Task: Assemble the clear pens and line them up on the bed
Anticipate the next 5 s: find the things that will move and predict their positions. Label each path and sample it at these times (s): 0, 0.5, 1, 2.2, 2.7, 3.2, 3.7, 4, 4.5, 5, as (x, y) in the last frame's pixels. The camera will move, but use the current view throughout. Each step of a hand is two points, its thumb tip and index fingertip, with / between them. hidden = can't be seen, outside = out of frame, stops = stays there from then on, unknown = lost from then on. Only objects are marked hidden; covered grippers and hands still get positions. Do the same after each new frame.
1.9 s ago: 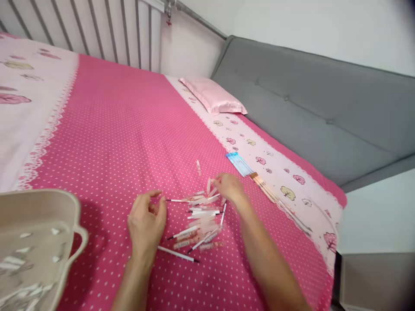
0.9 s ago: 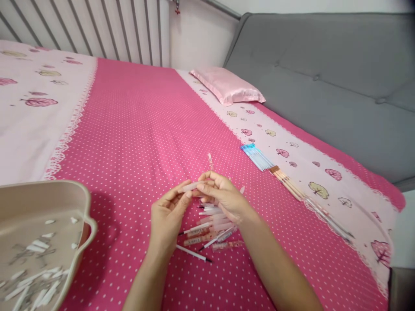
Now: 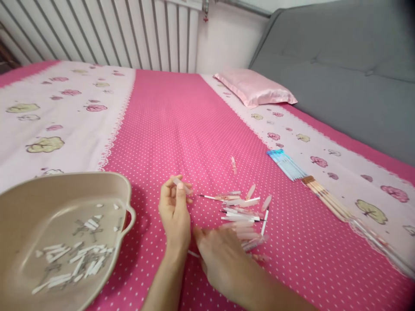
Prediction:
translucent pink pen grip: (182, 185) (187, 182) (210, 186) (221, 196) (221, 196) (201, 186) (202, 187) (205, 189) (226, 196) (233, 202)
white pen refill: (194, 254) (218, 237) (250, 182) (250, 181) (230, 183) (202, 174) (203, 177) (207, 178) (238, 184) (249, 191)
clear pink patterned pen barrel: (233, 164) (233, 164) (233, 164) (233, 164) (233, 164) (233, 164) (233, 164) (233, 163) (277, 162) (277, 164)
left hand: (182, 183)/(182, 178) (191, 185)/(189, 179) (214, 191)/(211, 185) (221, 198)/(222, 188) (226, 199)/(226, 190) (206, 186)/(202, 182) (210, 188)/(207, 187) (212, 188)/(209, 188) (232, 199)/(228, 192) (238, 205)/(239, 194)
right hand: (208, 252)/(197, 246) (220, 210)/(214, 192) (263, 170)/(267, 161) (259, 176)/(269, 162) (236, 185)/(229, 169) (272, 180)/(264, 172) (233, 170)/(230, 162) (236, 171)/(232, 169) (265, 166)/(262, 160) (263, 170)/(257, 159)

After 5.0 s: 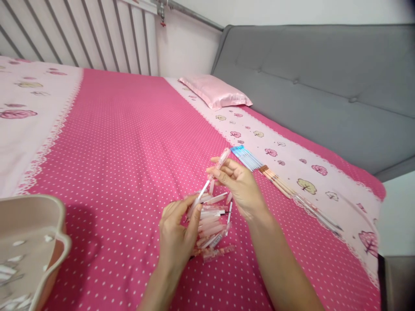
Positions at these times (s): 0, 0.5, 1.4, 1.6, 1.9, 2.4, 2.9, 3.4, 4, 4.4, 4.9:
clear pink patterned pen barrel: (220, 162) (216, 164) (201, 179) stops
left hand: (198, 207)/(199, 197) (198, 207)/(199, 197) (197, 207)/(198, 199) (197, 207)/(200, 199) (198, 206)/(205, 205) (199, 207)/(205, 206) (202, 208)/(206, 204) (200, 207)/(207, 212) (201, 208)/(207, 209) (199, 207)/(206, 207) (202, 207)/(207, 211)
right hand: (214, 169)/(211, 160) (212, 172)/(209, 161) (201, 191)/(194, 175) (201, 191)/(194, 176) (204, 190)/(196, 175) (201, 190)/(197, 182) (200, 192)/(201, 182) (203, 190)/(198, 172) (199, 190)/(198, 174) (204, 191)/(197, 171) (200, 192)/(198, 175)

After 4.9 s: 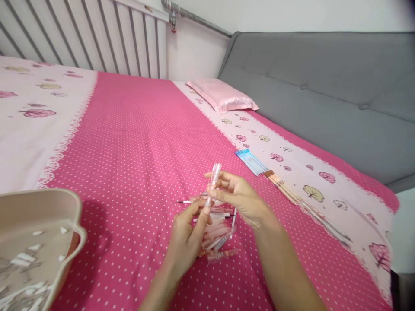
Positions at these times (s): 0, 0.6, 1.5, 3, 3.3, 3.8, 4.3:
translucent pink pen grip: (208, 204) (206, 203) (205, 203) (206, 204) (206, 203) (210, 208) (200, 196)
clear pink patterned pen barrel: (214, 179) (212, 177) (209, 177) (209, 178) (210, 176) (208, 177) (185, 173)
left hand: (209, 208)/(213, 212) (206, 207)/(212, 216) (205, 207)/(211, 218) (208, 207)/(212, 213) (208, 206)/(213, 205) (212, 206)/(216, 213) (209, 201)/(197, 197)
right hand: (208, 193)/(206, 176) (209, 194)/(202, 176) (208, 191)/(196, 178) (204, 196)/(206, 178) (205, 192)/(204, 178) (207, 193)/(207, 178) (205, 215)/(203, 188)

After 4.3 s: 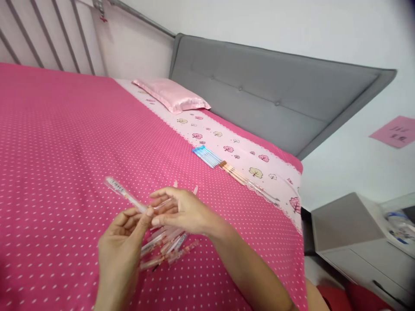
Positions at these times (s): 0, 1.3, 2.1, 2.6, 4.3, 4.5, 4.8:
translucent pink pen grip: (144, 210) (240, 200) (272, 201) (272, 200) hidden hidden hidden
clear pink patterned pen barrel: (121, 190) (228, 182) (256, 188) (257, 187) hidden hidden hidden
left hand: (155, 212)/(144, 211) (174, 214)/(165, 212) (174, 211)/(167, 213) (173, 213)/(166, 213) (139, 215)/(133, 214) (139, 216)/(131, 215) (134, 267)/(127, 237)
right hand: (147, 229)/(147, 200) (243, 206)/(242, 205) (277, 206)/(277, 206) (276, 204)/(276, 203) (210, 173)/(212, 162) (177, 173)/(171, 163) (179, 193)/(172, 190)

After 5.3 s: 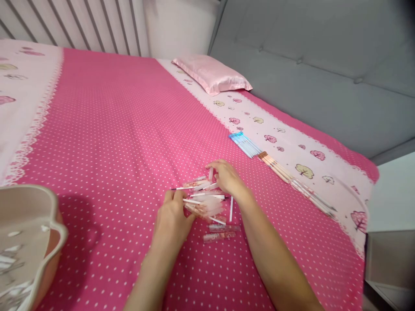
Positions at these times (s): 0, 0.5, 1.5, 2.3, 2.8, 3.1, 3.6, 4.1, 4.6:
translucent pink pen grip: (211, 174) (213, 170) (157, 182) (153, 180) (149, 179) (163, 179) (179, 181) (183, 182) (186, 185)
white pen refill: (186, 187) (186, 187) (179, 188) (177, 184) (204, 153) (217, 164) (215, 152) (208, 152) (202, 156)
left hand: (191, 211)/(187, 199) (173, 200)/(173, 192) (162, 185)/(158, 180) (160, 184)/(155, 177) (157, 184)/(150, 174) (169, 184)/(163, 175) (181, 187)/(179, 178) (184, 188)/(184, 178) (189, 190)/(188, 180)
right hand: (218, 175)/(206, 169) (218, 170)/(212, 167) (180, 191)/(179, 189) (180, 188)/(178, 184) (203, 156)/(199, 143) (215, 152)/(204, 148) (205, 159)/(194, 155) (203, 160)/(204, 134) (199, 165)/(207, 124)

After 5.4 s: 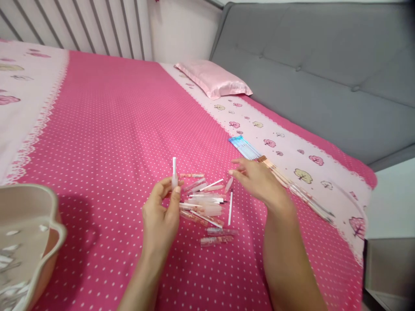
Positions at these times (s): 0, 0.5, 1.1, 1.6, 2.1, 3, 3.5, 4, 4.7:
translucent pink pen grip: (174, 181) (172, 181) (172, 182) (173, 182) (182, 186) (192, 190) stops
white pen refill: (174, 168) (172, 168) (173, 167) (173, 168) (186, 172) (201, 178) (201, 179) (199, 182) (199, 182)
clear pale pink pen barrel: (215, 187) (215, 187) (208, 189) (205, 190) (217, 158) (219, 155) (214, 158) (208, 163) (207, 164)
left hand: (181, 187)/(179, 180) (178, 187)/(176, 181) (179, 187)/(176, 181) (180, 187)/(178, 180) (189, 190)/(188, 184) (194, 195)/(198, 188) stops
right hand: (233, 169)/(231, 162) (220, 178)/(224, 185) (216, 191)/(210, 188) (215, 195)/(208, 193) (212, 162)/(211, 160) (214, 161)/(211, 157) (209, 165)/(207, 161) (205, 171)/(202, 166) (205, 171)/(202, 167)

